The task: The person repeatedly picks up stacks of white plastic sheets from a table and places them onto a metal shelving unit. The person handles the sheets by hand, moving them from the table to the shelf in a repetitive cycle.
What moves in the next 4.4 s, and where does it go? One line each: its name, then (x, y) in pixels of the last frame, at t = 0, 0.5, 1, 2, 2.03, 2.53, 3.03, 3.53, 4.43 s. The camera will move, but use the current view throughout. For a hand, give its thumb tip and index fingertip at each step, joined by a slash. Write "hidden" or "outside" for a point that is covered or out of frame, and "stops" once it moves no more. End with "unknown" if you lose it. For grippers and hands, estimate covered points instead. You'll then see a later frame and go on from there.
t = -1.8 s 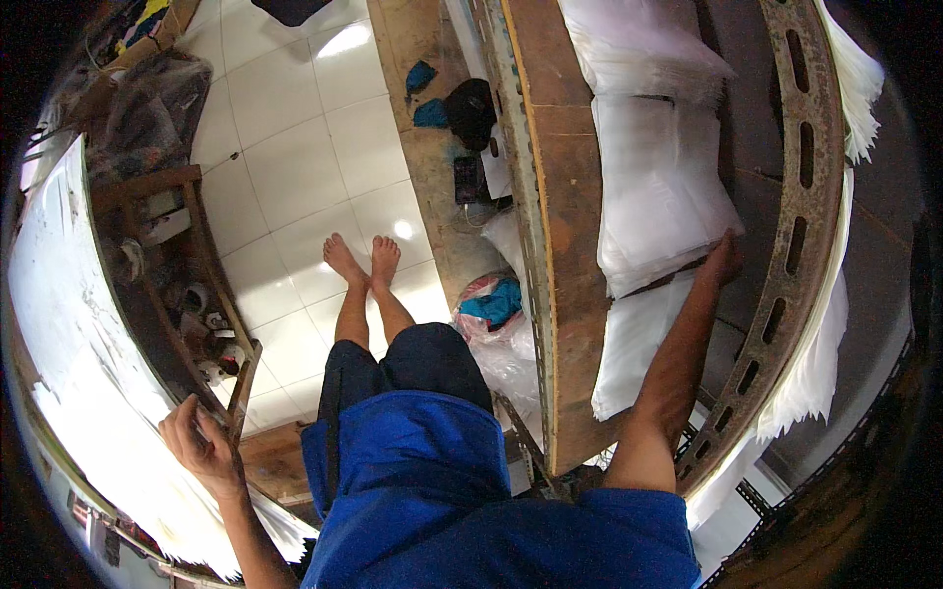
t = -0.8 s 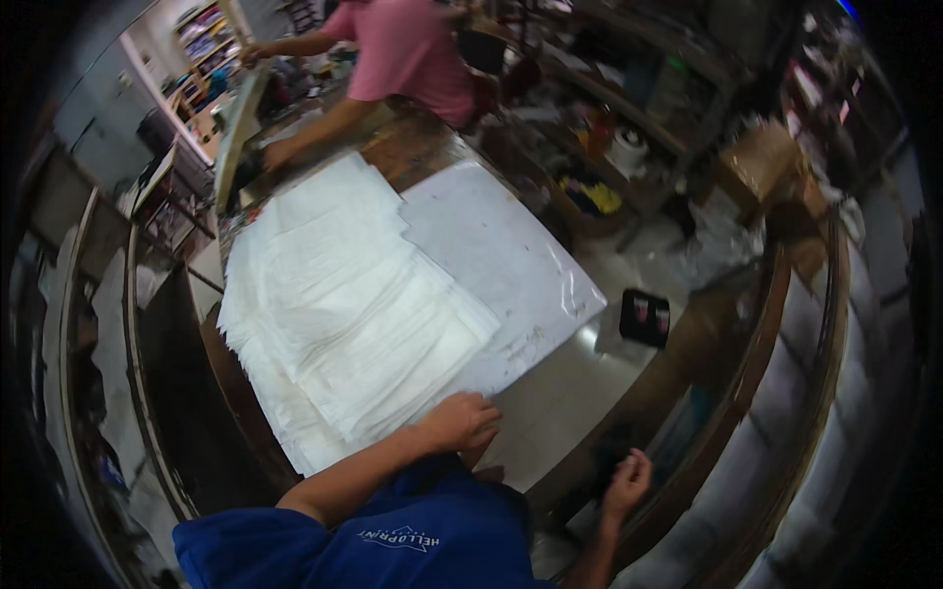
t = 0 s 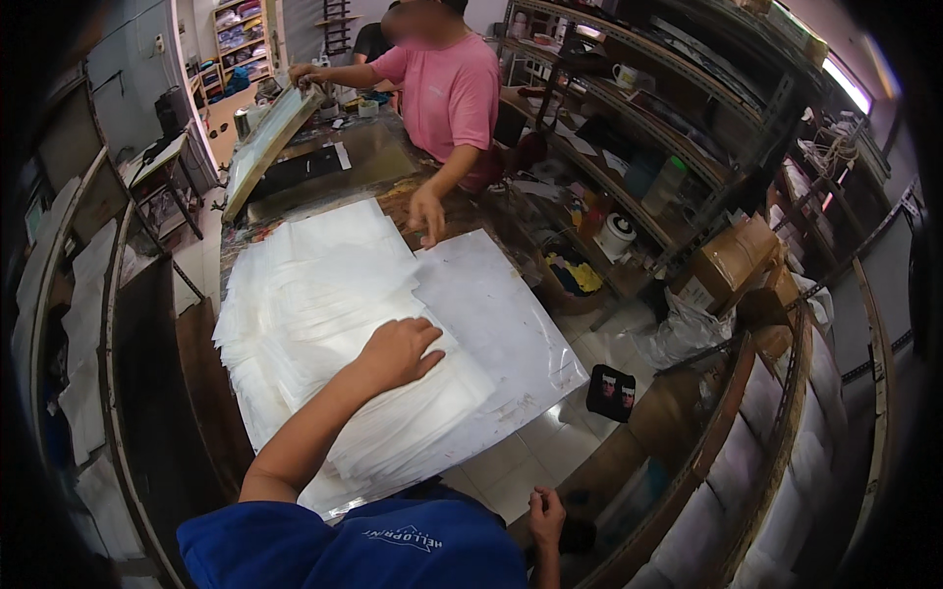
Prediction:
white printed plastic sheet: (367, 261) (393, 261) (416, 278) (642, 571) (640, 569) hidden hidden hidden hidden
left hand: (438, 354)/(434, 337) (401, 313)/(401, 313) (415, 307)/(413, 304) (510, 499)/(517, 492) (505, 491)/(513, 483) (445, 455)/(463, 436) (445, 456)/(464, 437) (448, 458)/(466, 439) (395, 435)/(390, 411)
right hand: (535, 496)/(537, 490) (522, 507)/(526, 501) (518, 517)/(520, 512) outside outside outside outside (565, 570)/(566, 568) (512, 532)/(515, 533)

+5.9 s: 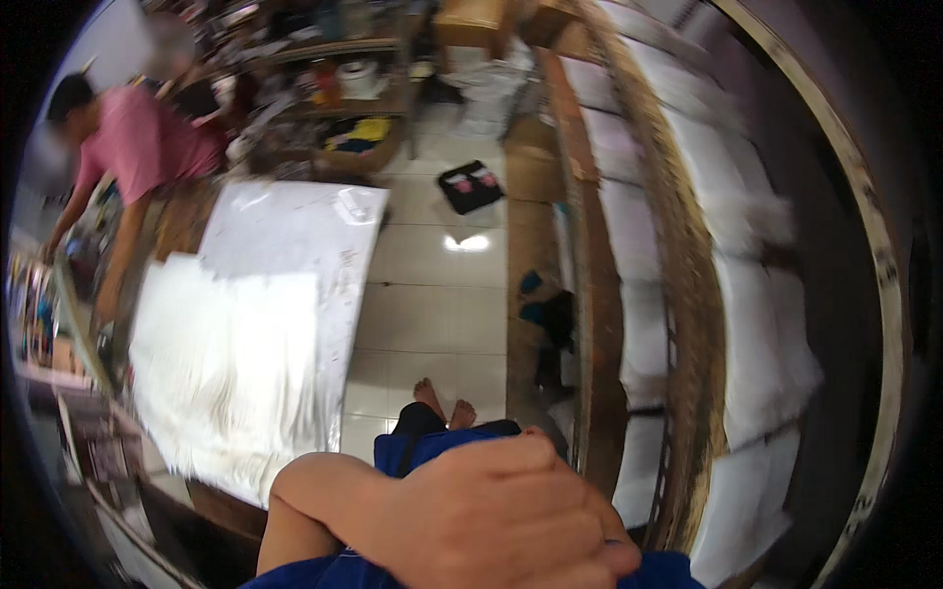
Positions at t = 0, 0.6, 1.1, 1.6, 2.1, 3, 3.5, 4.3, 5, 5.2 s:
white printed plastic sheet: hidden hidden (134, 301) (192, 289) (217, 280) (524, 453) (687, 445) (690, 457) hidden hidden
left hand: (598, 548)/(552, 548) (270, 382)/(254, 361) (206, 344)/(193, 328) (237, 288)/(227, 290) (253, 306)/(250, 302) (502, 481)/(498, 474) (444, 505)/(442, 499) (436, 504)/(432, 496) (457, 469)/(450, 454) (423, 441)/(413, 424)
right hand: (520, 433)/(523, 434) (513, 376)/(518, 374) (486, 351)/(490, 351) (496, 375)/(505, 371) (481, 385)/(486, 386) (525, 463)/(520, 454) (707, 507)/(706, 501) (707, 503)/(701, 510) (574, 423)/(578, 409) (485, 414)/(485, 403)

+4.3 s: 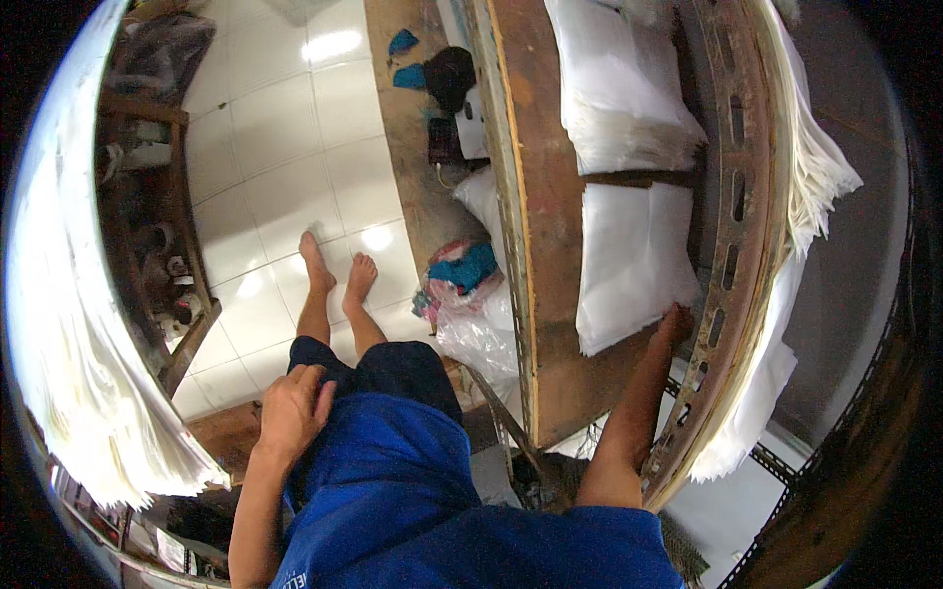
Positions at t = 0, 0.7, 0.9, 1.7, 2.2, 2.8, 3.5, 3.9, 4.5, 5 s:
white printed plastic sheet: hidden hidden hidden hidden hidden hidden (185, 117) (293, 247) (367, 436) (376, 407)
left hand: (331, 387)/(322, 376) (317, 344)/(296, 319) (220, 329)/(200, 299) unknown
right hand: (676, 310)/(669, 317) (501, 205)/(505, 181) (347, 220)/(343, 201) (221, 156)/(223, 145) (232, 161)/(234, 149) (286, 181)/(292, 166) (235, 196)/(243, 170) (295, 320)/(290, 286) (465, 378)/(477, 371) (472, 362)/(479, 360)

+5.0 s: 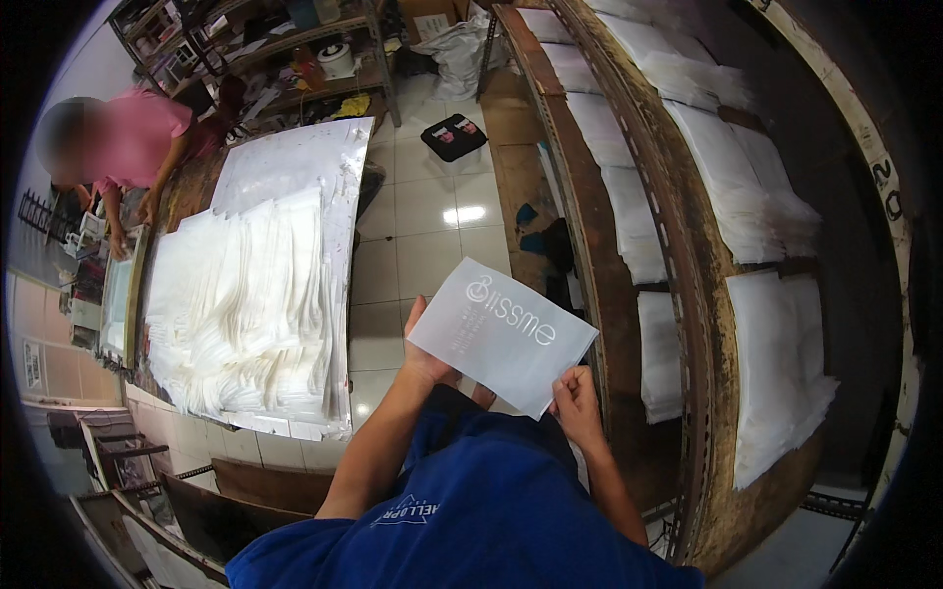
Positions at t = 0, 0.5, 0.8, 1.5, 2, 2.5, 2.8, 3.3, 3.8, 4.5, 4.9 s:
white printed plastic sheet: (501, 336) (531, 347) (638, 313) (660, 350) hidden hidden hidden hidden hidden hidden hidden
white printed plastic sheet: hidden hidden hidden hidden (109, 267) (109, 267) (173, 232) (183, 220) (159, 268) (195, 437) (230, 471)
left hand: (420, 297)/(460, 291) (392, 320)/(402, 320) (410, 339)/(419, 340) (425, 341)/(436, 347) (422, 353)/(434, 353) (257, 258)/(256, 253) (252, 223)/(249, 223) (262, 224)/(263, 219) (271, 266)/(273, 261) (360, 422)/(378, 413) (314, 401)/(326, 370)
right hand: (557, 382)/(561, 381) (571, 369)/(583, 357) (653, 360)/(657, 359) (682, 389)/(680, 392) (677, 384)/(677, 385) (497, 352)/(497, 351) (460, 391)/(461, 390) (456, 406)/(459, 403) (402, 379)/(410, 354) (382, 400)/(377, 396) (445, 442)/(441, 438)

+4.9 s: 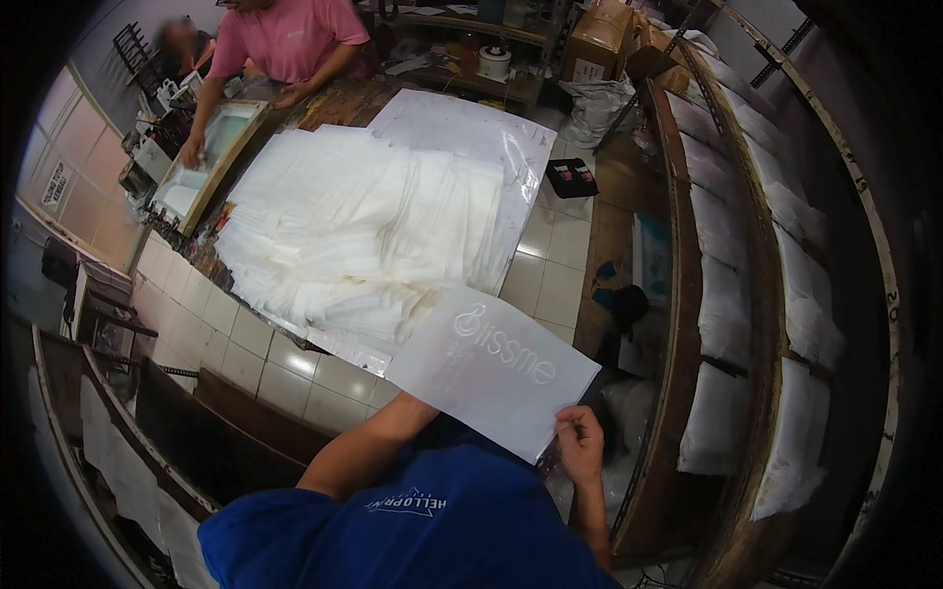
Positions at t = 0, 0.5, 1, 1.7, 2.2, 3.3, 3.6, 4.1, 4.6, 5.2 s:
white printed plastic sheet: (492, 371) (490, 374) (493, 350) (562, 427) (543, 444) hidden hidden hidden hidden hidden
white printed plastic sheet: (219, 147) (219, 147) (219, 147) (219, 147) (367, 160) (482, 229) (546, 271) (537, 360) (554, 555) (476, 477)
left hand: (475, 346)/(490, 322) (442, 320)/(477, 316) (433, 284)/(475, 293) (298, 226)/(313, 222) (414, 179)/(403, 173) (471, 176)/(484, 164) (493, 238)/(516, 230) (491, 325)/(521, 314) (481, 495)/(520, 502) (505, 417)/(532, 450)
right hand: (561, 424)/(559, 418) (563, 425)/(562, 422) (574, 427)/(574, 421) (611, 443)/(619, 436) (567, 472)/(581, 467) unknown

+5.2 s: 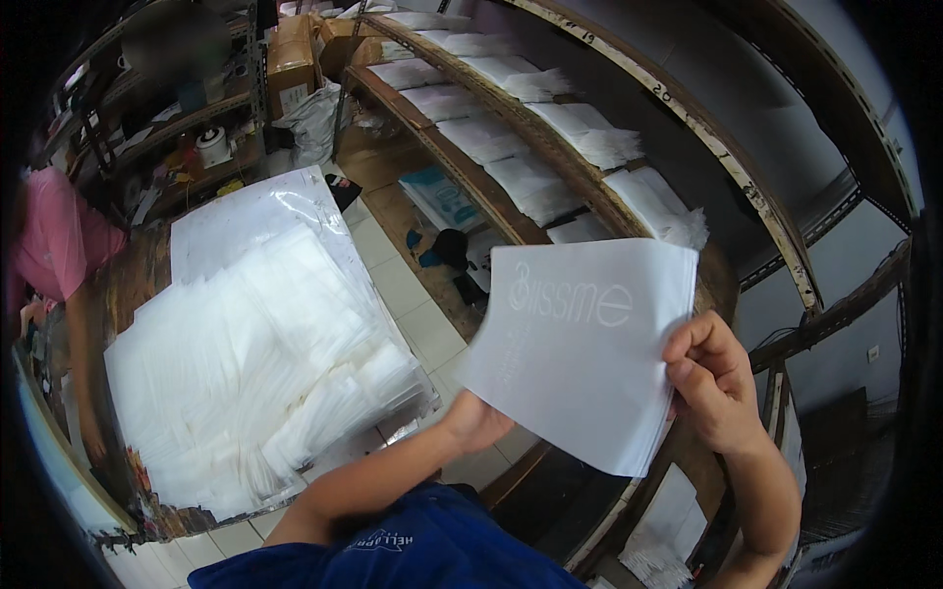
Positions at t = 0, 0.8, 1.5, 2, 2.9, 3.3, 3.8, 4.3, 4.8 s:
white printed plastic sheet: (578, 350) (506, 340) (535, 355) (732, 357) (801, 490) (799, 507) (799, 507) (799, 507) hidden
white printed plastic sheet: (97, 420) (97, 420) (97, 420) (153, 379) (385, 252) (618, 346) (767, 531) outside outside
left hand: (500, 364)/(534, 363) (412, 326)/(454, 317) (243, 308)/(231, 301) (213, 283)/(209, 272) (340, 254)/(344, 244) (565, 394)/(593, 377) (574, 502)/(605, 487) (471, 498)/(482, 484) (422, 487)/(433, 475)
right hand: (672, 357)/(663, 353) (618, 349)/(611, 345) (619, 319)/(621, 303) (814, 347)/(813, 341) (809, 502)/(807, 515) (725, 425)/(723, 385) (828, 547)/(831, 538) unknown

